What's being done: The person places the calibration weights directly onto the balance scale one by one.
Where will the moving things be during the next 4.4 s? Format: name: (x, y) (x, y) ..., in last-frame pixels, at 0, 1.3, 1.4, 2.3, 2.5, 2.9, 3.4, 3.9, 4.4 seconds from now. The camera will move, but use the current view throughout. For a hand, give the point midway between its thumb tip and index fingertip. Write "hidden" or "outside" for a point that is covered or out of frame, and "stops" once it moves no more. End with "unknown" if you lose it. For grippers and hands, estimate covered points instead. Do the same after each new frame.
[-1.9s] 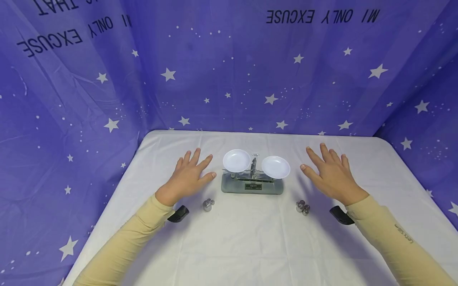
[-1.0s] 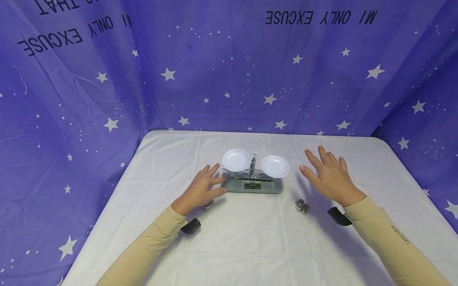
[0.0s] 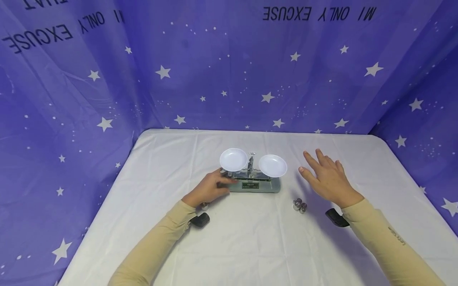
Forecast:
small steel calibration weight: (304, 206) (304, 206) (304, 206) (304, 206) (304, 206) (304, 205) (303, 205) (304, 203) (309, 194)

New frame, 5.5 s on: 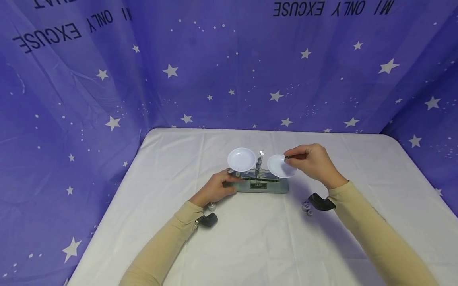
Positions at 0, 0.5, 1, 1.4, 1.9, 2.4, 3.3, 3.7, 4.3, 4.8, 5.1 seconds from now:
small steel calibration weight: (287, 158) (276, 161) (273, 162) stops
right hand: (286, 159) (275, 162) (272, 164) (271, 165) (271, 165) (278, 164) (336, 189) (336, 193) (317, 200) (309, 204) (308, 204)

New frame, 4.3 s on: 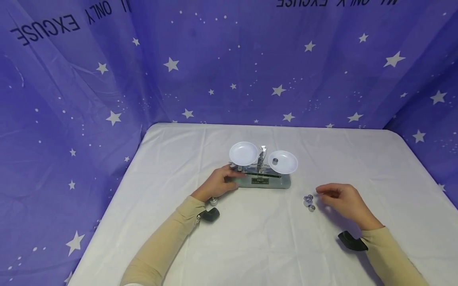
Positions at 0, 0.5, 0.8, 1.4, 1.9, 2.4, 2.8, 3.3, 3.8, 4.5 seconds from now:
small steel calibration weight: (311, 197) (311, 197) (308, 197) (308, 197) (307, 195) (310, 190) (313, 177) (307, 157) (288, 153) (278, 155)
right hand: (319, 195) (311, 200) (310, 200) (310, 200) (310, 199) (311, 193) (313, 178) (307, 159) (287, 153) (278, 155)

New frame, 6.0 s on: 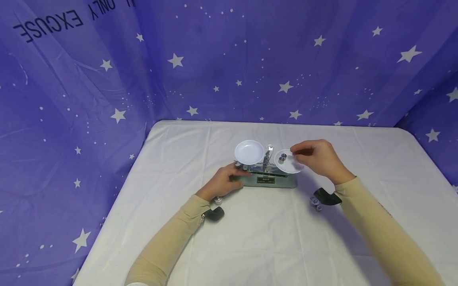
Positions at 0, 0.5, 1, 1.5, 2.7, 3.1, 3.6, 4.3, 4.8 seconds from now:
small steel calibration weight: (318, 208) (318, 208) (318, 208) (318, 208) (317, 206) (319, 202) (321, 191) (309, 163) (301, 156)
right hand: (294, 154) (333, 173) (331, 194) (322, 206) (316, 209) (321, 205) (321, 192) (308, 165) (299, 156)

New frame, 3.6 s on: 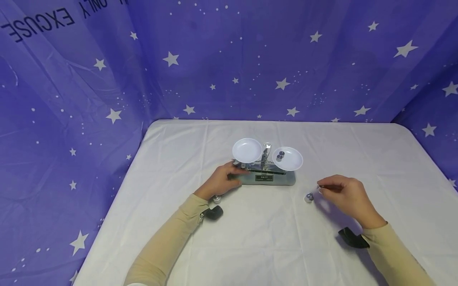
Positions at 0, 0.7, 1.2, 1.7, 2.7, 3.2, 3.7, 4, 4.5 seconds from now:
small steel calibration weight: (319, 188) (307, 161) (298, 154) (292, 152) (287, 152) stops
right hand: (319, 189) (306, 162) (297, 154) (291, 153) (286, 155) (285, 153) (285, 153) (286, 151) (309, 156)

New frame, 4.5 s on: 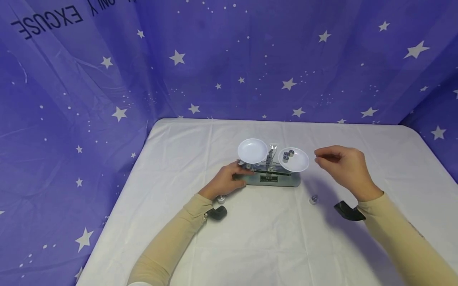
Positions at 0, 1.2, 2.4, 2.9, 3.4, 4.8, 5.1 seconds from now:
tiny steel calibration weight: (316, 196) (316, 196) (314, 196) (315, 192) (316, 192) (317, 181) (315, 175)
right hand: (316, 157) (320, 196) (316, 197) (317, 192) (319, 192) (317, 181) (316, 174)

